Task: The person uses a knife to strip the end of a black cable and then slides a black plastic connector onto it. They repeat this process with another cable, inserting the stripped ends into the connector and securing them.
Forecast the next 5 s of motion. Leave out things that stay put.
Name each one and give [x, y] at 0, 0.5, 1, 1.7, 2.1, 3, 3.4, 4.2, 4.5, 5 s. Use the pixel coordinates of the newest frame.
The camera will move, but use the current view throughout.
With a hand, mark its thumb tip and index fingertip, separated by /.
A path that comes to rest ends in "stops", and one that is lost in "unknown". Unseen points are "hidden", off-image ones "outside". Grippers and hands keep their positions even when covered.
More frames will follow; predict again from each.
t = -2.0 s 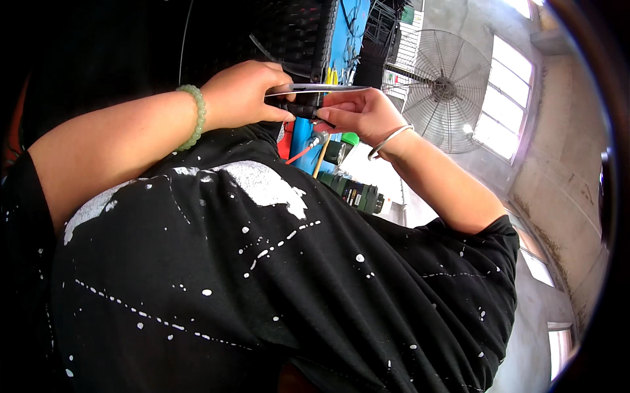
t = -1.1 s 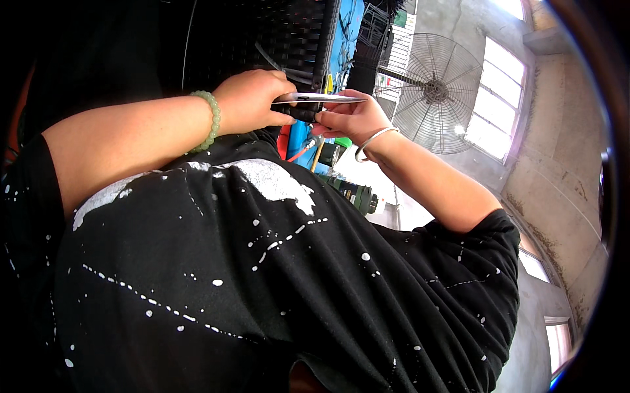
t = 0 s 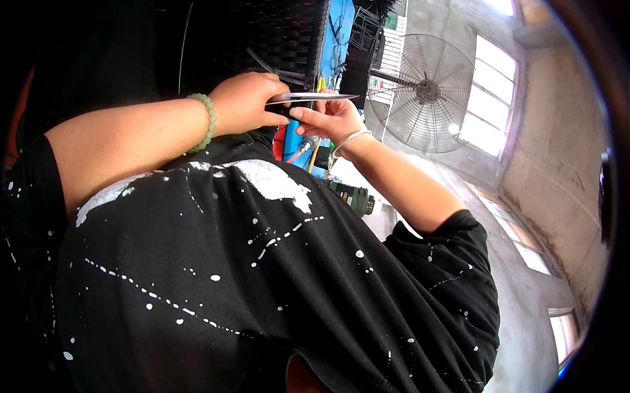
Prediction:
right hand: [296, 113]/[322, 119] [313, 111]/[322, 108] [314, 112]/[320, 112] [310, 110]/[313, 113] [307, 110]/[318, 114] [314, 115]/[317, 115] [308, 111]/[314, 114] [308, 104]/[310, 102] [310, 106]/[311, 104] [303, 106]/[304, 105]

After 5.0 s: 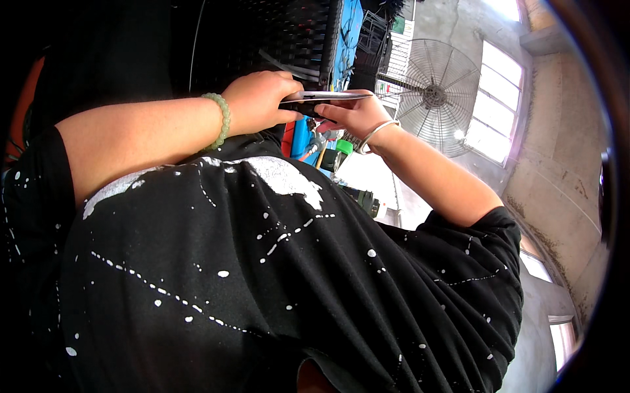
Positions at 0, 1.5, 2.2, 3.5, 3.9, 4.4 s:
thin black plastic strips: [325, 95] [326, 92] [323, 90] [320, 75] [328, 78] [310, 63]
left hand: [292, 116]/[291, 100] [295, 114]/[289, 98] [293, 114]/[288, 97] [296, 112]/[291, 108] [297, 105]/[290, 101] [288, 101]/[281, 97]
right hand: [314, 110]/[315, 108] [314, 107]/[317, 108] [325, 104]/[320, 108] [307, 116]/[312, 116] [310, 115]/[314, 116] [300, 110]/[308, 116]

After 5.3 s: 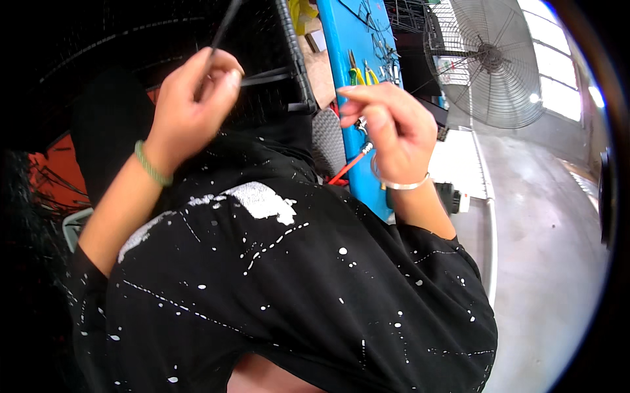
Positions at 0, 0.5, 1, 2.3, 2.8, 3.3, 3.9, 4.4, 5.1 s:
black woven wicker frame: [187, 44] [187, 44] [162, 15] [171, 27] [220, 26] [247, 18] [237, 31] [231, 40] [231, 42]
thin black plastic strips: [222, 29] [445, 123] hidden hidden hidden hidden hidden hidden hidden
left hand: [231, 81]/[233, 78] [286, 145]/[297, 109] [247, 128]/[229, 114] [238, 139]/[221, 136] [186, 88]/[179, 70] [252, 77]/[241, 60] [274, 119]/[269, 94] stops
right hand: [354, 109]/[341, 83] [434, 128]/[420, 123] [375, 162]/[375, 164] [217, 15]/[224, 19] [249, 9]/[254, 14] [308, 26]/[304, 35] [308, 84]/[309, 61] [317, 89]/[308, 69] [337, 94]/[313, 76]

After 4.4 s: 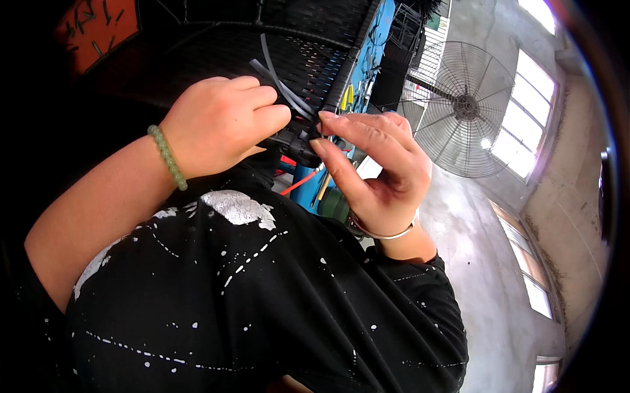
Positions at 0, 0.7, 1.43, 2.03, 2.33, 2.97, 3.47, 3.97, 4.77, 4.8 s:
black woven wicker frame: [266, 54] [264, 58] [259, 56] [253, 55] [247, 53] [250, 57] [243, 55] [240, 51] [232, 47] [234, 47]
left hand: [261, 145]/[258, 124] [259, 143]/[262, 122] [257, 146]/[267, 124] [258, 144]/[270, 121] [259, 143]/[269, 121] [264, 140]/[274, 117] [265, 144]/[281, 118] [265, 141]/[282, 115] [265, 138]/[275, 116] [266, 138]/[276, 115]
right hand: [328, 145]/[333, 125] [345, 158]/[335, 137] [330, 153]/[324, 140] [332, 154]/[329, 143] [320, 142]/[330, 130] [329, 143]/[327, 132] [319, 137]/[328, 129] [322, 140]/[327, 132] [320, 148]/[321, 126] [319, 147]/[321, 125]

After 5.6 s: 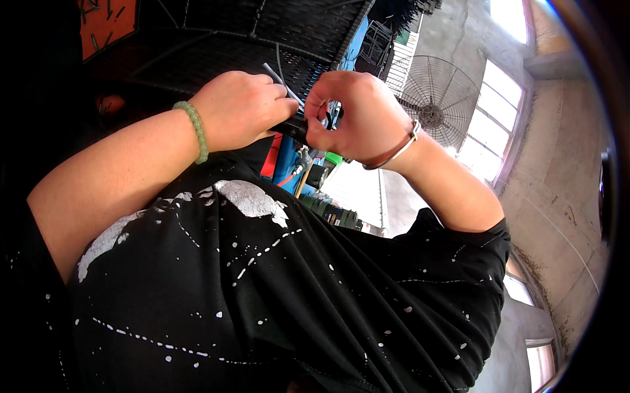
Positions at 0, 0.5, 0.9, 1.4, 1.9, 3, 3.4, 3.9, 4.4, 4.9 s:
black woven wicker frame: [263, 55] [263, 54] [263, 48] [265, 46] [264, 42] [264, 42] [263, 41] [263, 41] [261, 34] [262, 34]
left hand: [266, 132]/[282, 109] [268, 131]/[277, 111] [269, 125]/[282, 102] [269, 121]/[282, 98] [269, 118]/[283, 93] [271, 120]/[284, 95] [273, 121]/[282, 96] [264, 118]/[282, 94] stops
right hand: [314, 128]/[318, 118] [320, 125]/[318, 117] [325, 148]/[310, 111] [327, 138]/[316, 107] [328, 133]/[320, 104] [329, 133]/[322, 106] [327, 131]/[319, 106] [331, 141]/[330, 106] [346, 117]/[357, 73] [345, 112]/[354, 99]

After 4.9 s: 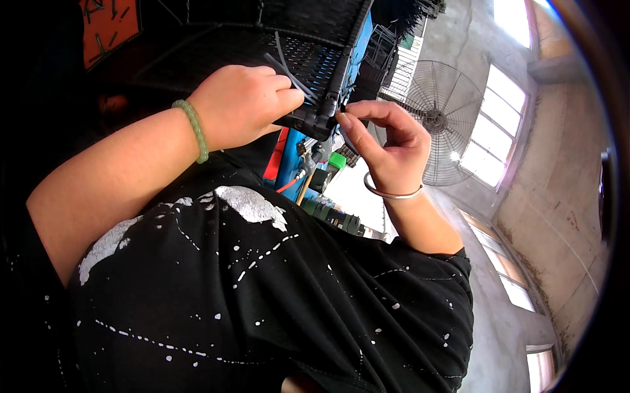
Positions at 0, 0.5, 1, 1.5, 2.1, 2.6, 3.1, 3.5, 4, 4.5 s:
black woven wicker frame: [266, 49] [267, 63] [267, 68] [268, 66] [266, 69] stops
left hand: [268, 126]/[284, 102] [269, 133]/[282, 114] [267, 139]/[279, 122] [268, 139]/[280, 120] [267, 142]/[278, 124] stops
right hand: [342, 124]/[351, 111] [333, 137]/[326, 128] [323, 143]/[316, 135] [316, 137]/[319, 127] [323, 146]/[317, 139] [315, 138]/[309, 130] [317, 127]/[305, 156] [320, 127]/[309, 157] [322, 136]/[307, 151] [315, 135]/[308, 159]

